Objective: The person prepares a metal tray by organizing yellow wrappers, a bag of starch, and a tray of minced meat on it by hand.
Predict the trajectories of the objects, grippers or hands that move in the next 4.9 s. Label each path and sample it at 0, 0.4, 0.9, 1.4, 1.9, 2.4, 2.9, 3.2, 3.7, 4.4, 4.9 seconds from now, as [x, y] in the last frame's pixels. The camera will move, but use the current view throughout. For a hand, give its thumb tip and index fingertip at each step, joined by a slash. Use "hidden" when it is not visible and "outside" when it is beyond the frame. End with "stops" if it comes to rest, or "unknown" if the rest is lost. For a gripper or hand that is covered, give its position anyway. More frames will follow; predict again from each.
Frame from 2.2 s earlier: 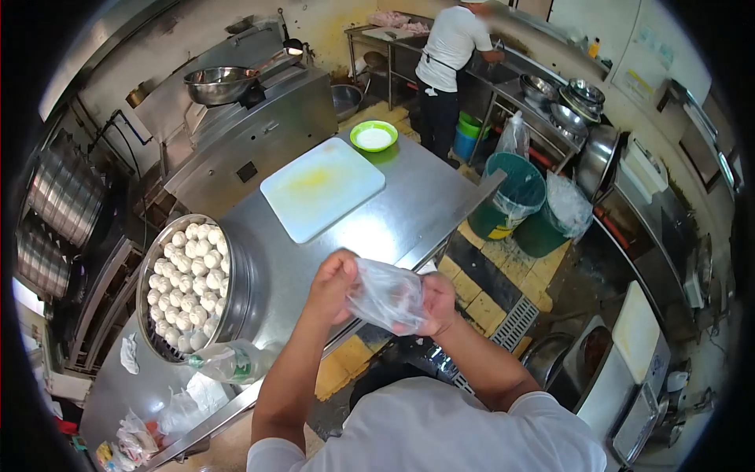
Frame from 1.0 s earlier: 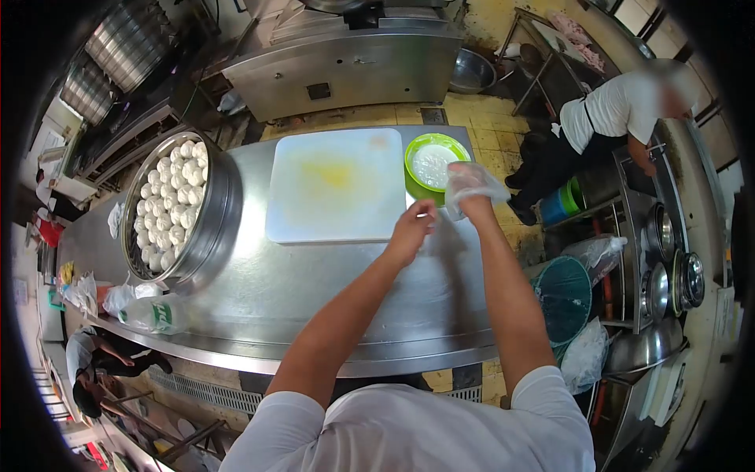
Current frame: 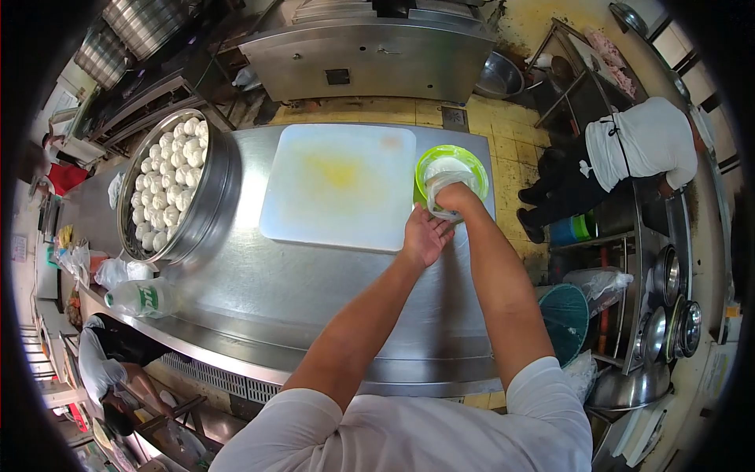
small clear plastic bag: [449, 189] [449, 188] [491, 179] [496, 181] [397, 218] [149, 355] [115, 406] [100, 387] [78, 379] [70, 347] [64, 349]
left hand: [417, 202]/[438, 203] [416, 204]/[436, 208] [477, 245]/[485, 243] [476, 215]/[479, 183] [380, 252]/[365, 182] [165, 387]/[130, 336] [117, 425]/[114, 410] [97, 402]/[97, 394] [81, 391]/[82, 390] [68, 357]/[67, 355] [64, 355]/[64, 353]
right hand: [436, 197]/[433, 190] [438, 180]/[432, 180] [507, 164]/[492, 158] [530, 173]/[512, 158] [444, 196]/[396, 184] [140, 335]/[133, 338] [110, 396]/[113, 398] [97, 377]/[101, 383] [75, 375]/[79, 380] [72, 338]/[74, 341] [62, 342]/[65, 346]

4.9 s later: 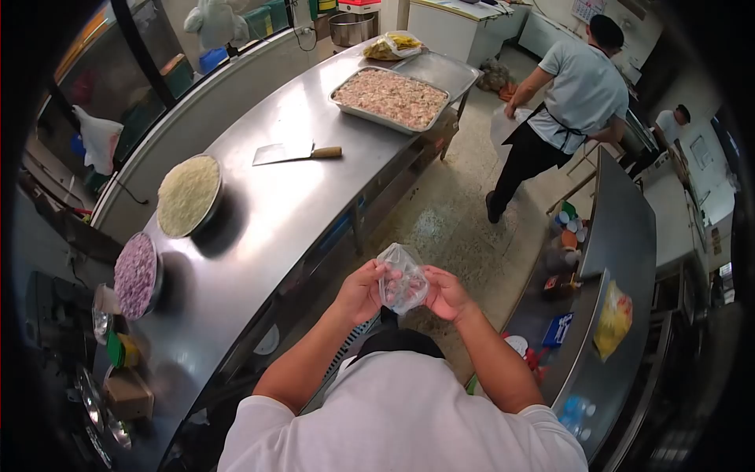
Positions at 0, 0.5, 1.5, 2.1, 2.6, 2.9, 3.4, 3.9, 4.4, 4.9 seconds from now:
small clear plastic bag: [401, 278] [466, 148] [463, 63] [465, 54] [464, 64] [461, 66] [459, 72] [458, 71] [463, 58] [457, 54]
empty metal tray: [446, 73] [446, 73] [446, 73] [446, 73] [435, 74] [431, 80] [428, 90] stops
left hand: [382, 266]/[388, 264] [448, 125]/[448, 126] [447, 53]/[447, 52] [458, 48]/[458, 48] [431, 78]/[418, 78] [426, 81]/[412, 83] [423, 86]/[410, 86] [449, 56]/[442, 55] [457, 51]/[460, 55] [444, 48]/[443, 47]
right hand: [429, 270]/[412, 270] [491, 145]/[483, 143] [476, 56]/[468, 57] [470, 46]/[465, 49] [470, 50]/[462, 56] [467, 53]/[460, 58] [463, 54]/[460, 60] [467, 60]/[463, 63] [466, 49]/[462, 49] [464, 48]/[459, 46]

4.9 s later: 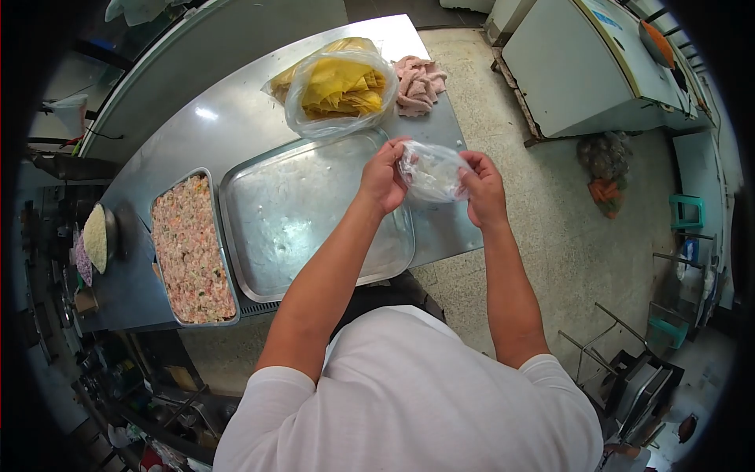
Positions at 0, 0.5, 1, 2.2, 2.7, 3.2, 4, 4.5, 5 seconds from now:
yellow wrapper sheet: hidden hidden hidden hidden hidden hidden hidden [320, 253] [352, 243]
pink cloth: [418, 85] [418, 85] [418, 85] [418, 85] [411, 107] [405, 101] stops
left hand: [399, 147]/[406, 138] [411, 178]/[381, 142] [399, 194]/[388, 156] [391, 160]/[388, 149] [329, 206]/[333, 193] [292, 250]/[289, 236] [261, 296]/[256, 283] [288, 256]/[272, 235] [286, 242]/[270, 220]
right hand: [459, 172]/[458, 156] [441, 163]/[447, 150] [451, 145]/[447, 150] [479, 165]/[483, 161] [400, 89]/[401, 84] [372, 121]/[368, 120] [316, 106]/[307, 101] [341, 223]/[338, 214] [384, 224]/[385, 223]

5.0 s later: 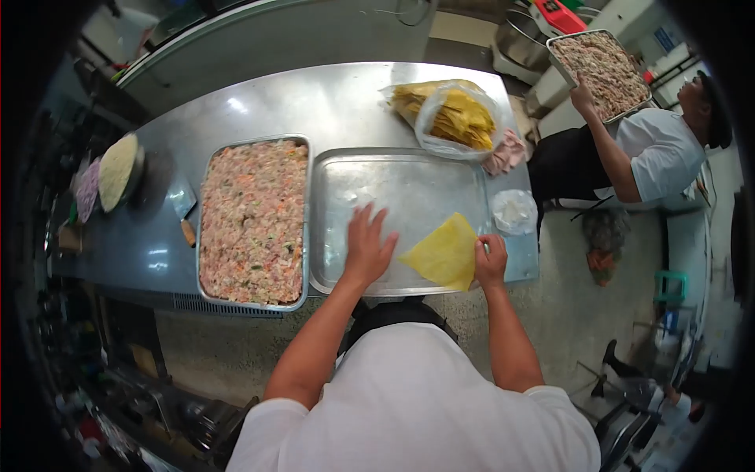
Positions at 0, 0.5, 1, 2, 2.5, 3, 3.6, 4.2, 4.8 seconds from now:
plastic bag of yellow wrappers: [448, 117] [450, 117] [413, 118] [362, 112] [362, 112] hidden hidden hidden hidden
yellow wrapper sheet: [445, 254] [446, 256] [449, 254] [321, 342] [180, 421] [120, 399] [83, 373] [56, 333] [54, 336]
left hand: [394, 236]/[383, 209] [422, 120]/[418, 101] [355, 112]/[350, 105] [330, 344]/[285, 297] [172, 421]/[169, 415] [114, 394]/[117, 394] [81, 370]/[83, 372] [56, 330]/[58, 331] [53, 331]/[55, 332]
right hand: [480, 242]/[481, 241] [480, 245]/[481, 244] [482, 248]/[485, 247] [313, 318]/[323, 313] [171, 406]/[171, 404] [111, 384]/[112, 381] [78, 370]/[78, 370] [50, 329]/[50, 329] [50, 333]/[49, 333]

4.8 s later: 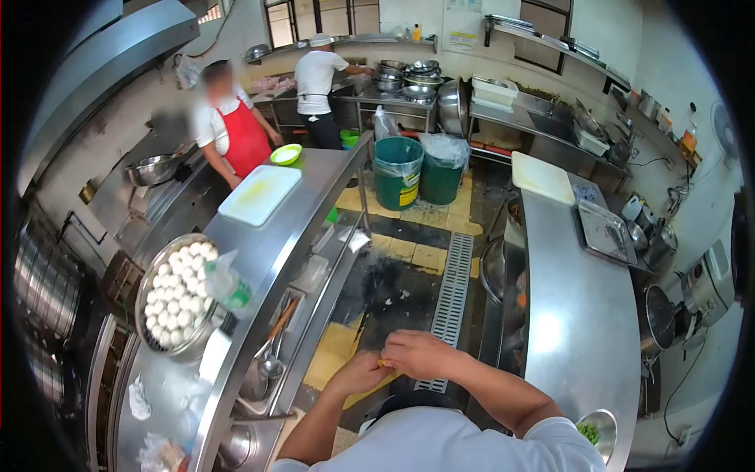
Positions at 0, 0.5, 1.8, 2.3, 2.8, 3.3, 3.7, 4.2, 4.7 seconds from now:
yellow wrapper sheet: [375, 380] [431, 234] [445, 101] [455, 88] [453, 87] [451, 81] [449, 79] [450, 83] [434, 91]
left hand: [394, 368]/[392, 364] [441, 226]/[440, 227] [445, 103]/[443, 106] [453, 90]/[451, 92] [449, 89]/[448, 92] [448, 80]/[446, 82] [446, 79]/[444, 79] [445, 84]/[443, 85] [431, 90]/[430, 91]
right hand: [391, 363]/[391, 356] [448, 211]/[447, 206] [447, 94]/[447, 93] [454, 82]/[453, 82] [450, 81]/[449, 80] [447, 75]/[447, 75] [448, 75]/[446, 74] [445, 76]/[444, 77] [435, 71]/[434, 70]

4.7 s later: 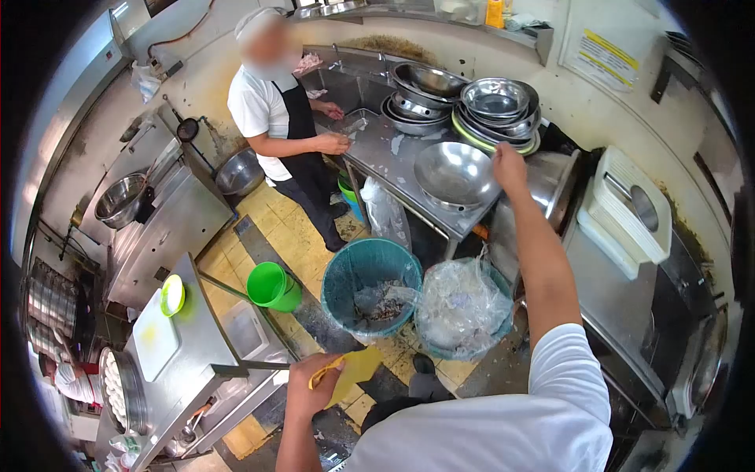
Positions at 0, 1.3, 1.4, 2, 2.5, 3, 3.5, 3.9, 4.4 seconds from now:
yellow wrapper sheet: [352, 369] [262, 410] [239, 444] outside outside hidden hidden hidden hidden
small steel bowl: [494, 99] [483, 101] [467, 138] [269, 424] outside hidden hidden hidden hidden
left hand: [338, 364]/[337, 360] [249, 413]/[247, 408] [230, 442]/[228, 436] outside unknown
right hand: [499, 152]/[498, 148] [526, 120]/[528, 110] [516, 141]/[515, 132] [252, 416]/[247, 413] outside unknown

